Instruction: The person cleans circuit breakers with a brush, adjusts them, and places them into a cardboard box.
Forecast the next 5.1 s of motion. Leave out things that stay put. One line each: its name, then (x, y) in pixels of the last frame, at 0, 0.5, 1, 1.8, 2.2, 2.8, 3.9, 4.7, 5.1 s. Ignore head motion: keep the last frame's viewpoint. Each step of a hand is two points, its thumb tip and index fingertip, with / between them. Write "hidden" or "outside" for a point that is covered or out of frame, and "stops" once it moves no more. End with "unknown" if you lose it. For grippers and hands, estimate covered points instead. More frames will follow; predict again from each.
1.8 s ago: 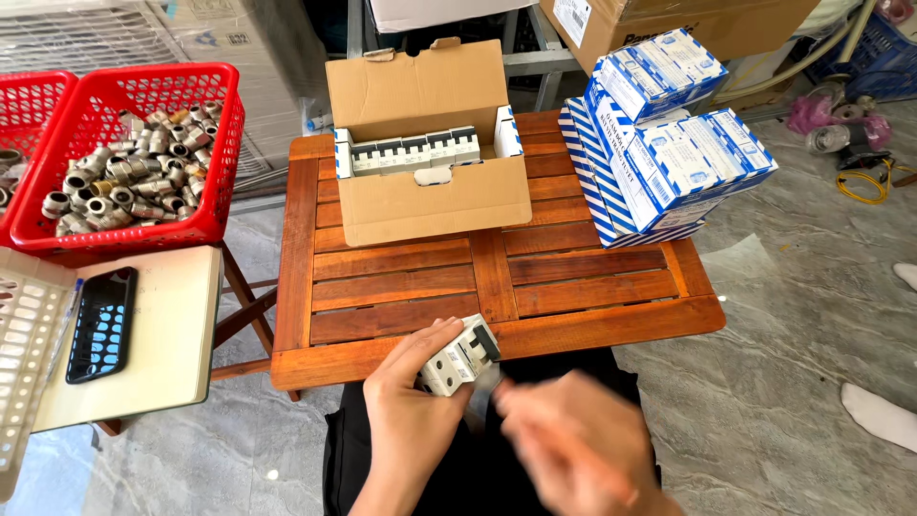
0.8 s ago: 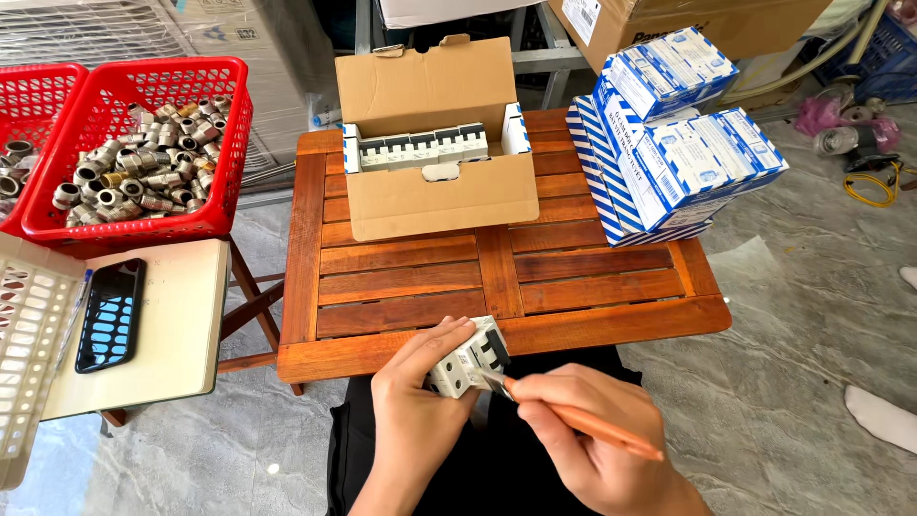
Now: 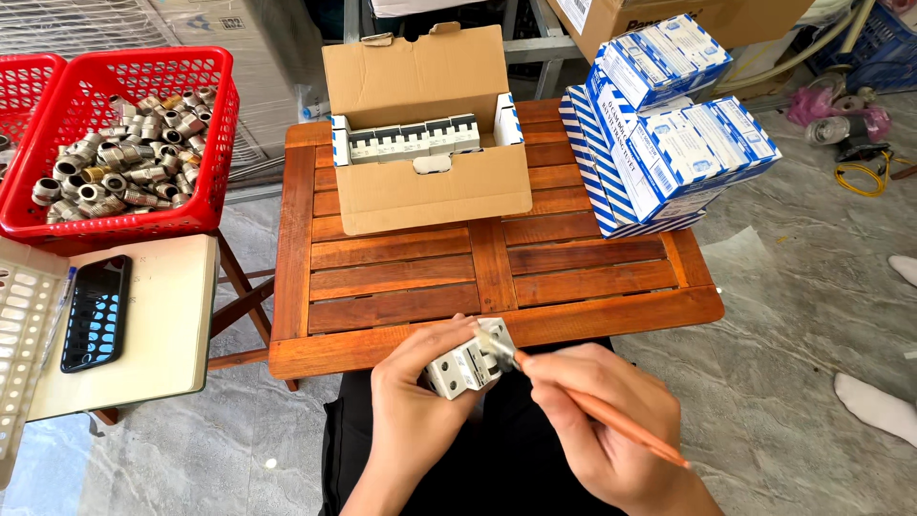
orange-handled paintbrush: (583, 397) (590, 374) (589, 390) (599, 395) (607, 356) (584, 383) (545, 413) (559, 405) (570, 388)
left hand: (485, 373)/(480, 331) (495, 376)/(477, 332) (495, 382)/(474, 332) (500, 392)/(482, 340) (491, 385)/(470, 331) (483, 378)/(469, 334) (454, 384)/(474, 327) (465, 368)/(471, 325) (463, 369)/(465, 323)
right hand: (542, 387)/(530, 377) (575, 368)/(559, 393) (563, 380)/(560, 405) (570, 376)/(559, 388) (572, 343)/(558, 354) (550, 367)/(539, 380) (501, 396)/(498, 405) (522, 381)/(516, 388) (536, 369)/(520, 375)

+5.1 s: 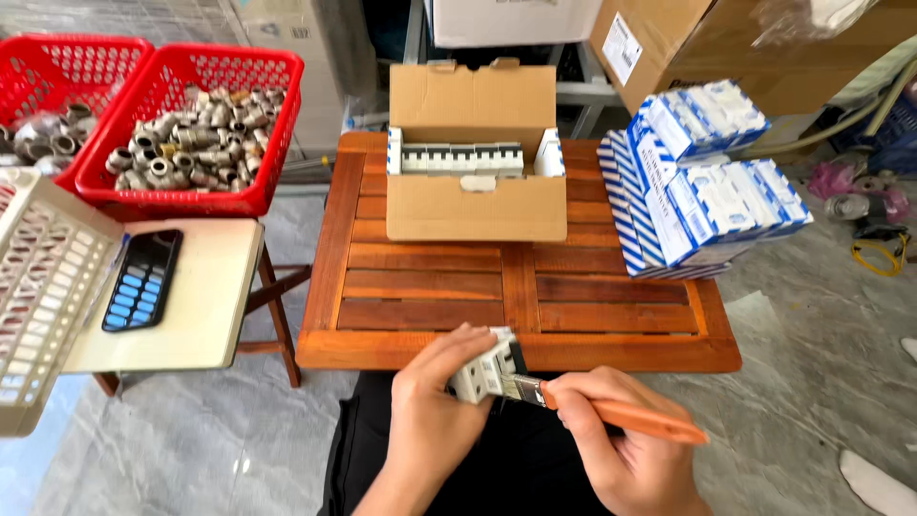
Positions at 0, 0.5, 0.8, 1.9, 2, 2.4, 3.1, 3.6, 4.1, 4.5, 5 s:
white two-pole circuit breaker: (487, 367) (485, 367) (483, 372) (488, 372) (488, 370) (496, 369) (509, 371) (515, 375) (501, 366) (505, 371) (502, 377)
orange-handled paintbrush: (599, 409) (609, 432) (614, 410) (646, 400) (634, 390) (563, 394) (593, 400) (587, 422) (734, 448) (653, 409) (644, 403)
left hand: (486, 381)/(496, 336) (488, 390)/(492, 343) (508, 390)/(489, 351) (511, 387)/(497, 351) (506, 383)/(497, 349) (493, 389)/(502, 342) (512, 380)/(512, 344) (526, 381)/(520, 349) (525, 383)/(512, 339) (531, 386)/(521, 347) (526, 391)/(515, 349)
right hand: (568, 386)/(550, 391) (571, 405)/(554, 406) (575, 392)/(561, 384) (615, 381)/(597, 407) (605, 375)/(590, 404) (499, 406)/(535, 352) (513, 394)/(540, 365) (517, 395)/(538, 371) (711, 445)/(701, 368) (598, 384)/(593, 374) (584, 388)/(580, 379)

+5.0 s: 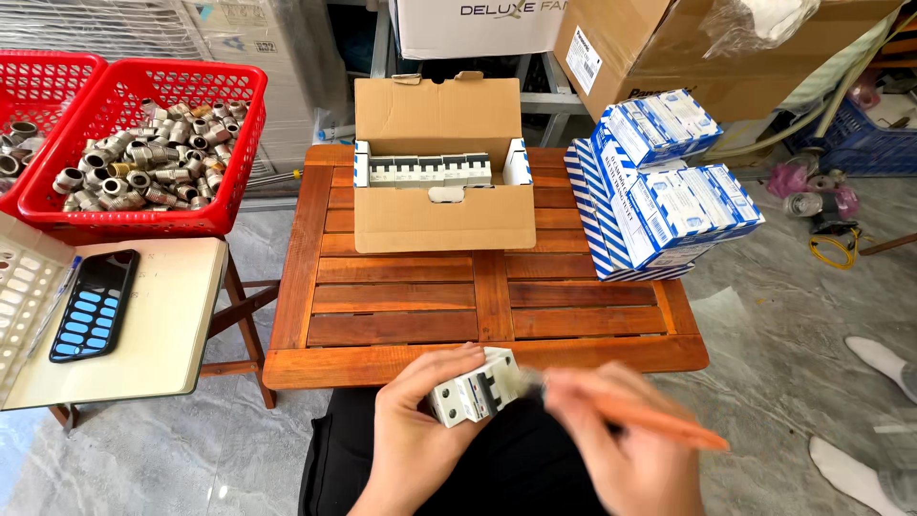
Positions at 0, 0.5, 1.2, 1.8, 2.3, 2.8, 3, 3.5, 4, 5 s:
orange-handled paintbrush: (613, 409) (623, 403) (605, 434) (587, 480) (621, 459) (612, 436) (616, 421) (614, 412) (626, 396) (604, 392)
left hand: (500, 402)/(487, 359) (491, 404)/(474, 360) (481, 402)/(481, 365) (481, 399)/(477, 363) (492, 406)/(486, 370) (498, 420)/(480, 371) (495, 427)/(476, 377) (496, 423)/(477, 376) (492, 417)/(473, 372) (479, 405)/(467, 359)
right hand: (556, 396)/(552, 387) (566, 379)/(560, 371) (540, 399)/(541, 386) (522, 444)/(516, 437) (550, 425)/(544, 409) (553, 412)/(542, 409) (560, 401)/(552, 394) (560, 392)/(551, 387) (569, 376)/(562, 373) (547, 375)/(542, 377)

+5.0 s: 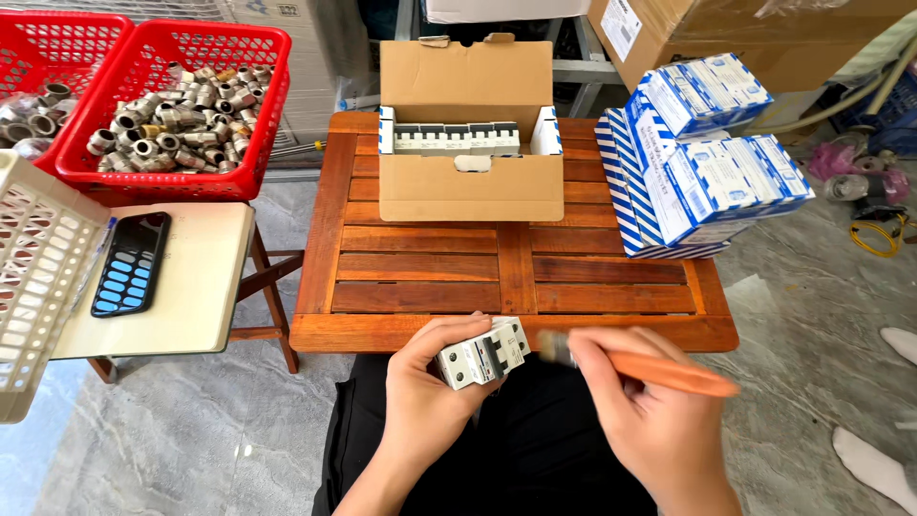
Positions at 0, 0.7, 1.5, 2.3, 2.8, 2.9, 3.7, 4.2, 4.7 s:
white two-pole circuit breaker: (483, 354) (496, 362) (487, 353) (519, 373) (511, 350) (509, 350) (499, 347) stops
orange-handled paintbrush: (635, 365) (597, 392) (595, 399) (611, 369) (682, 378) (669, 377) (541, 436) (651, 390) (621, 401)
left hand: (503, 375)/(493, 329) (479, 377)/(502, 330) (487, 371)/(495, 327) (542, 393)/(534, 337) (503, 363)/(514, 315) (490, 368)/(511, 316) (477, 370)/(499, 313) (482, 356)/(497, 315) (480, 369)/(501, 318)
right hand: (576, 347)/(571, 348) (537, 370)/(541, 368) (547, 382)/(545, 380) (537, 386)/(611, 395) (628, 369)/(613, 339) (611, 361)/(600, 340) (546, 416)/(515, 390) (587, 373)/(578, 363) (579, 385)/(556, 384)

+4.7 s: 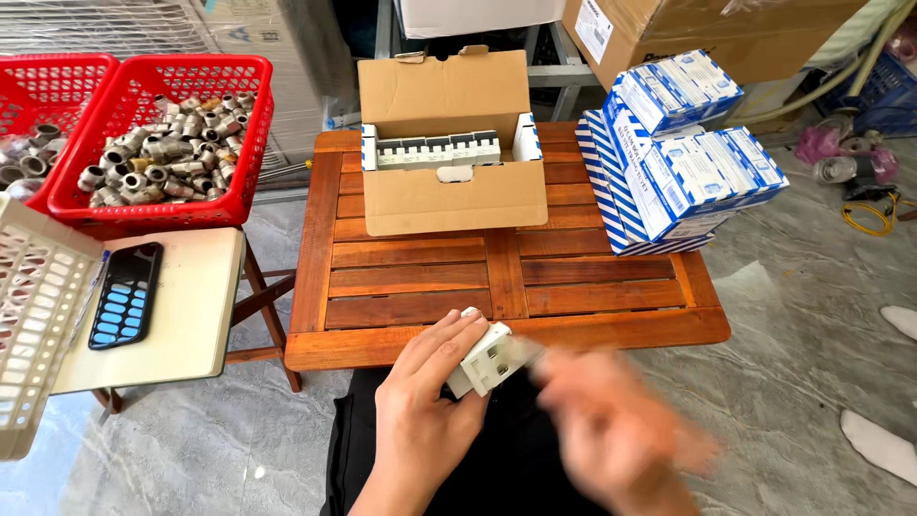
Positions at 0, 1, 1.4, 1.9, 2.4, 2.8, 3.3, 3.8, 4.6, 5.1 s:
white two-pole circuit breaker: (486, 357) (502, 352) (490, 355) (499, 357) (486, 341) (478, 338) (492, 349) (486, 348) (483, 362) (506, 368)
orange-handled paintbrush: (609, 400) (641, 345) (641, 379) (584, 407) (606, 377) (596, 390) (544, 425) (570, 419) (683, 335) (588, 336)
left hand: (471, 377)/(487, 325) (516, 376)/(503, 331) (505, 372)/(494, 330) (508, 375)/(499, 331) (503, 363)/(485, 316) (493, 360)/(479, 313) (489, 372)/(495, 328) (501, 370)/(492, 323) (502, 389)/(483, 335) (516, 393)/(502, 346)
right hand: (567, 387)/(545, 387) (608, 351)/(593, 367) (608, 372)/(592, 346) (544, 398)/(531, 372) (568, 368)/(549, 353) (560, 378)/(537, 369) (502, 401)/(485, 385) (539, 417)/(515, 399) (636, 326)/(619, 322) (503, 394)/(559, 380)

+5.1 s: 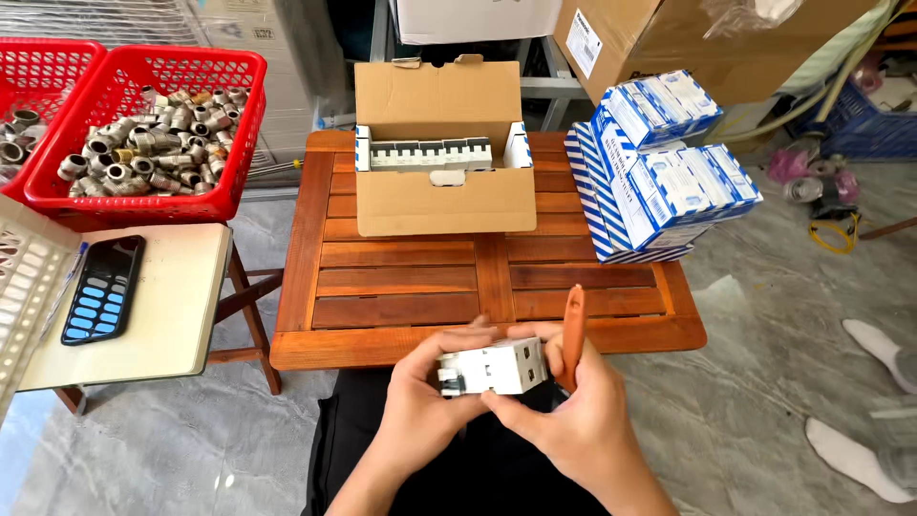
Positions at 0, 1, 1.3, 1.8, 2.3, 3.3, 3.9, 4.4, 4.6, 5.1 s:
white two-pole circuit breaker: (491, 368) (486, 357) (484, 354) (497, 369) (491, 367) (495, 364) (495, 367) (464, 356) (472, 357) (482, 373)
orange-handled paintbrush: (572, 338) (629, 361) (603, 385) (599, 391) (604, 413) (614, 400) (588, 411) (642, 334) (565, 372) (538, 368)
left hand: (500, 393)/(488, 347) (473, 368)/(484, 334) (473, 363)/(481, 331) (472, 381)/(500, 343) (480, 378)/(493, 341) (488, 373)/(495, 334) (486, 381)/(498, 339) (484, 361)/(464, 335) (493, 354)/(470, 339) (431, 338)/(502, 339)
right hand: (488, 394)/(543, 381) (578, 353)/(571, 345) (564, 381)/(548, 373) (568, 399)/(537, 379) (570, 415)/(546, 405) (569, 400)/(550, 376) (544, 429)/(520, 399) (613, 361)/(609, 391) (494, 414)/(550, 381) (497, 405)/(514, 358)

